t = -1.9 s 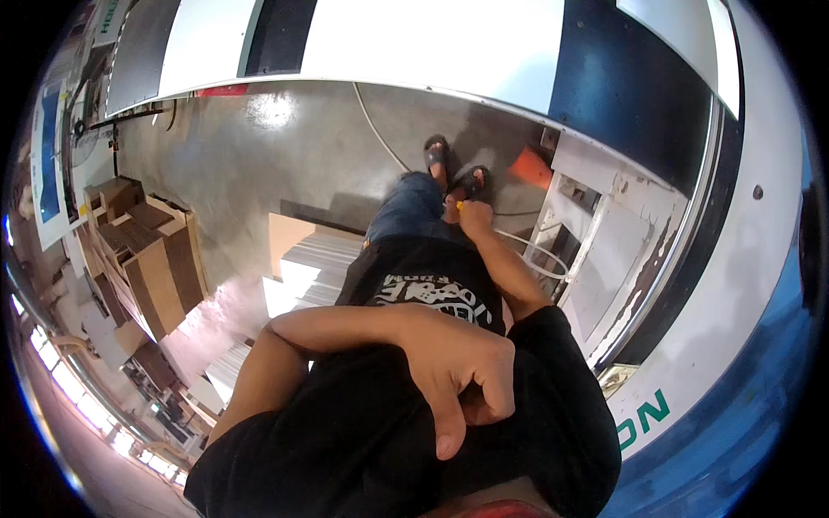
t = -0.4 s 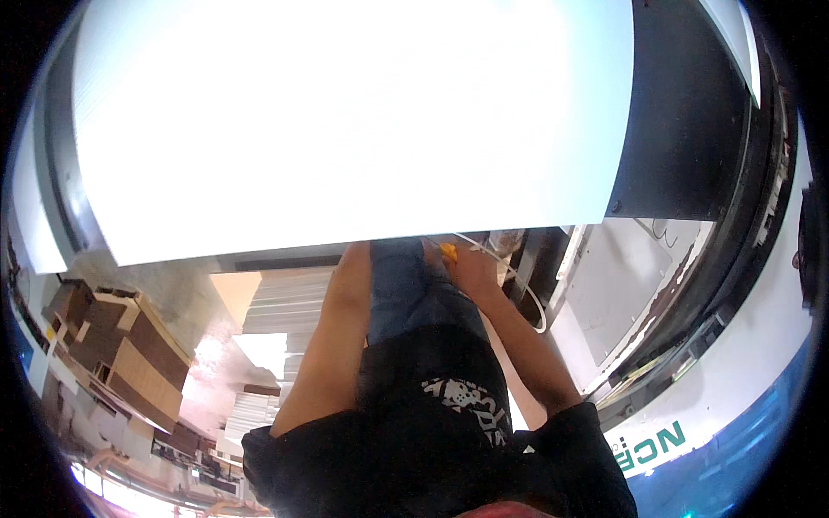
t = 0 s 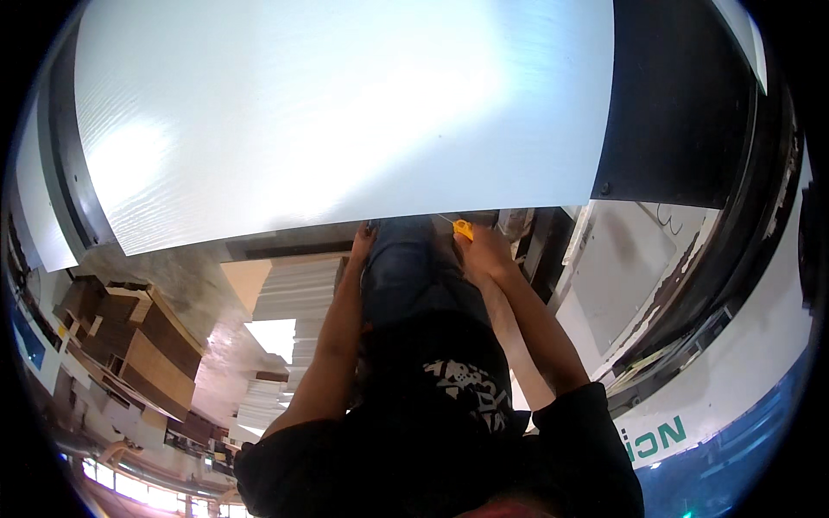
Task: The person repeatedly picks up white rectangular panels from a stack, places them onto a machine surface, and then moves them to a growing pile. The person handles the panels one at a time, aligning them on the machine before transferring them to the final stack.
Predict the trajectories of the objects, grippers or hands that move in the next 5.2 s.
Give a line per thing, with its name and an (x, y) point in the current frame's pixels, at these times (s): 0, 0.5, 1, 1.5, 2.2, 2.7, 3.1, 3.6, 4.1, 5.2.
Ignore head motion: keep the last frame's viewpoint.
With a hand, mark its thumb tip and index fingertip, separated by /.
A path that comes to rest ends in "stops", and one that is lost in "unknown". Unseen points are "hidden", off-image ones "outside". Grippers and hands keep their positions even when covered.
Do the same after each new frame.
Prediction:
yellow air blow gun: (462, 231) (476, 248) (487, 263) (476, 285) hidden hidden (485, 246) (741, 316) (704, 296) hidden
left hand: (378, 227)/(373, 222) (365, 230)/(360, 224) (434, 257)/(429, 245) (427, 237)/(428, 229) (385, 227)/(384, 220) (380, 222)/(378, 216) (394, 219)/(393, 211) (544, 282)/(554, 240) unknown
right hand: (456, 237)/(470, 237) (460, 241)/(467, 235) (479, 272)/(494, 273) (469, 286)/(482, 294) (456, 265)/(466, 265) (474, 266)/(484, 261) (477, 253)/(489, 254) (703, 254)/(683, 253) (683, 259)/(677, 260) (723, 52)/(726, 60)

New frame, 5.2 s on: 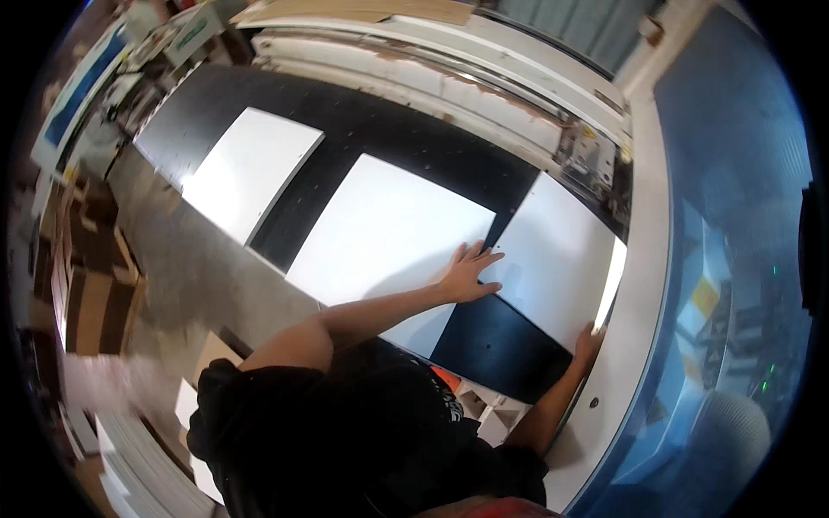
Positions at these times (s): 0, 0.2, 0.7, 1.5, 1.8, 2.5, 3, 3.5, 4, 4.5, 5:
white rectangular panel: (557, 259) (554, 270) (374, 218) (248, 175) (248, 170) stops
white rectangular panel: (389, 246) (389, 246) (389, 246) (389, 246) (389, 246) (397, 245) (522, 245) (575, 245) (587, 242) (591, 251) (590, 243)
left hand: (497, 288)/(499, 254) (493, 268)/(494, 251) (279, 251)/(283, 247) (290, 225)/(285, 193) (282, 217)/(282, 189) (342, 265)/(355, 237) (475, 253)/(483, 224) unknown
right hand: (591, 320)/(603, 325) (593, 326)/(593, 338) (449, 261)/(452, 271) (333, 263)/(337, 253) (333, 264)/(340, 254) (386, 295)/(390, 285) (470, 301)/(508, 290) (535, 300)/(570, 291) (553, 307)/(586, 297) (552, 299)/(591, 312) (547, 301)/(589, 314)

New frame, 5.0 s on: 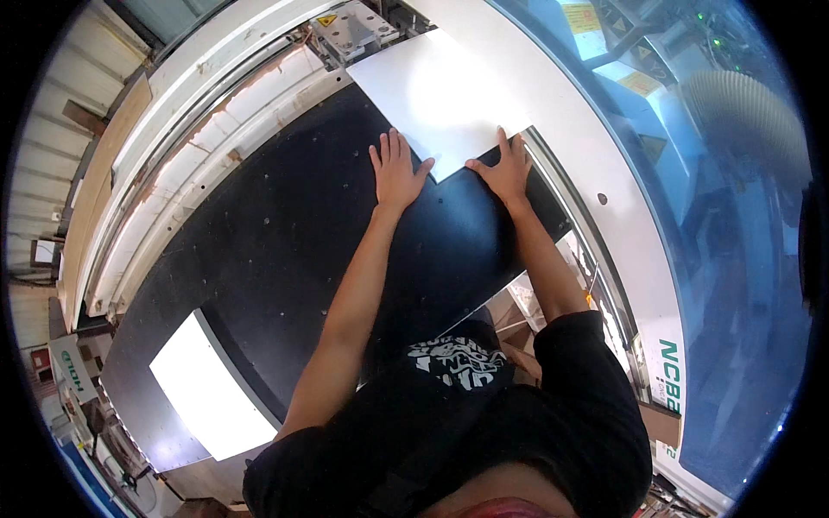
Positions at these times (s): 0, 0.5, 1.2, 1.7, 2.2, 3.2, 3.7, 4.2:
white rectangular panel: (438, 101) (435, 102) (456, 107) (474, 115) stops
right hand: (464, 167)/(503, 131) (468, 165)/(504, 131) (460, 165)/(499, 131) (453, 173)/(486, 143) (466, 351)/(473, 339) (496, 488)/(501, 486) (451, 503)/(441, 507) (449, 494)/(439, 499)

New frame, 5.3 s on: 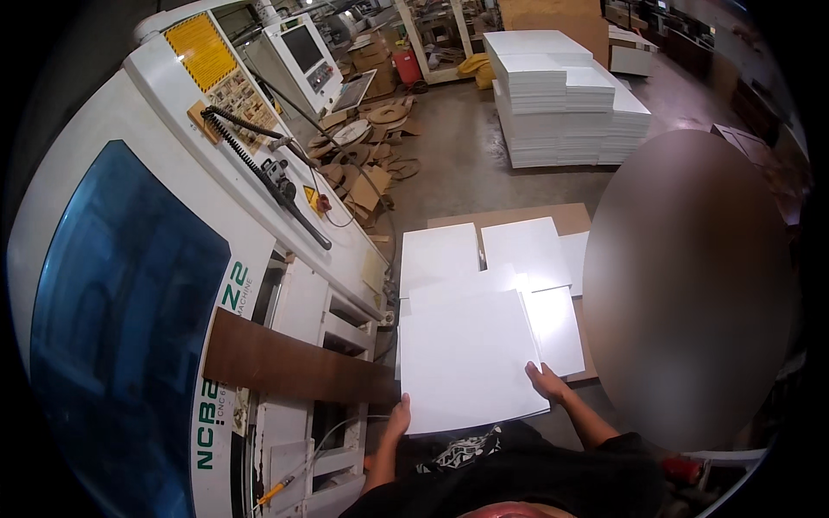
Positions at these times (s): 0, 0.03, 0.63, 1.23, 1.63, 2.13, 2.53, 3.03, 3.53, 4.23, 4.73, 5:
yellow air blow gun: (272, 492) (272, 492) (272, 492) (272, 492) (272, 492) (272, 492) (272, 492) (272, 492) (270, 481) outside outside outside
small stack of white panels: (469, 360) (469, 361) (385, 451) outside outside outside outside outside outside outside outside outside
left hand: (404, 394)/(411, 403) (404, 396)/(411, 406) (374, 511)/(396, 513) outside outside outside outside outside outside outside outside outside
right hand: (526, 366)/(535, 369) (525, 365)/(533, 371) (432, 399)/(440, 393) outside outside outside outside outside (277, 483)/(269, 479) outside outside outside

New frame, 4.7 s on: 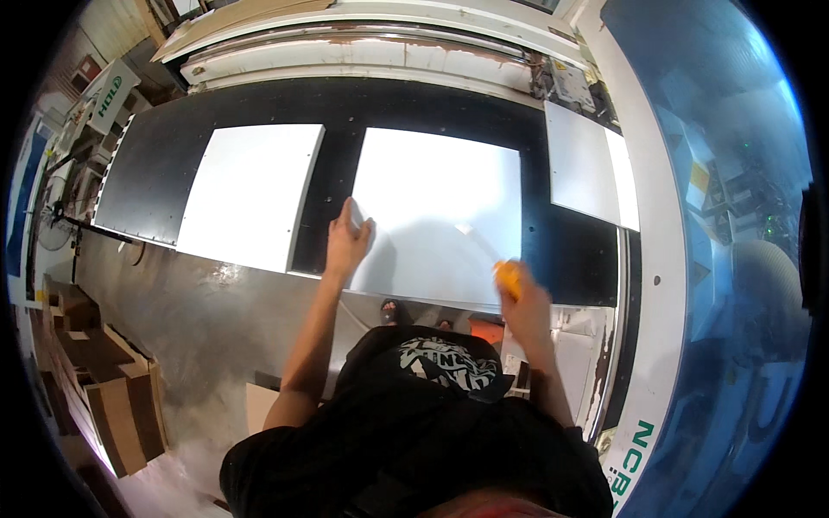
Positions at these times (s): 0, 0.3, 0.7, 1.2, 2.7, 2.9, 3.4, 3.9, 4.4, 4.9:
yellow air blow gun: (509, 278) (529, 229) (587, 270) (549, 314) hidden hidden hidden hidden hidden hidden
white rectangular panel: (589, 166) (589, 166) (589, 166) (589, 166) (581, 164) (590, 168) (574, 163) (404, 161) (253, 226) (263, 93)
left hand: (368, 225)/(347, 201) (372, 226)/(350, 203) (362, 219)/(342, 199) (364, 219)/(342, 197) (425, 179)/(415, 156) (424, 181)/(412, 158) (419, 180)/(412, 162) (284, 255)/(269, 243) (290, 254)/(289, 231) (204, 68)/(197, 53)
right hand: (504, 281)/(515, 263) (512, 239)/(522, 222) (574, 274)/(589, 266) (543, 323)/(540, 312) (616, 210)/(611, 213) (616, 208)/(610, 210) (600, 194)/(591, 188) (490, 196)/(477, 188) (348, 215)/(330, 214) (426, 259)/(411, 246)

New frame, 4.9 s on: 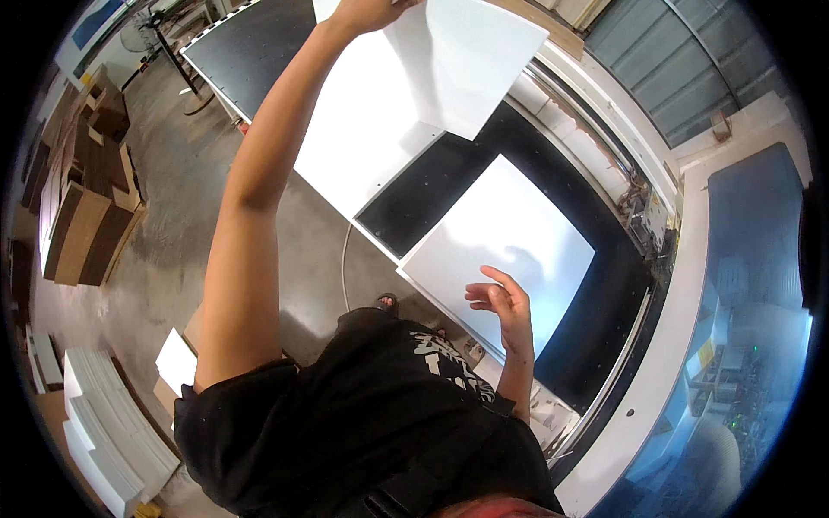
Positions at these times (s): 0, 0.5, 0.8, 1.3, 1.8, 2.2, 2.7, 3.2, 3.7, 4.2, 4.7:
white rectangular panel: (440, 58) (443, 59) (437, 53) (367, 112) (357, 141) (361, 131) (364, 128) (366, 129) (375, 129) stops
small stack of white panels: (499, 253) (499, 253) (499, 253) (499, 253) (499, 253) (499, 253) (499, 253) (499, 253) (508, 268) (510, 271) (513, 278)
left hand: outside outside outside (305, 99)/(317, 81) (367, 218)/(368, 183) (388, 187)/(390, 162) (391, 178)/(396, 153) (383, 177)/(390, 153) (447, 253)/(455, 224) (446, 259)/(454, 230) (455, 276)/(472, 249)
right hand: (491, 287)/(481, 269) (504, 293)/(495, 278) (499, 289)/(489, 276) (510, 301)/(503, 287) (497, 297)/(491, 281) (499, 303)/(495, 289) (500, 306)/(497, 291) (511, 315)/(510, 301) (542, 342)/(550, 339) (543, 355)/(526, 362) (537, 367)/(526, 375)

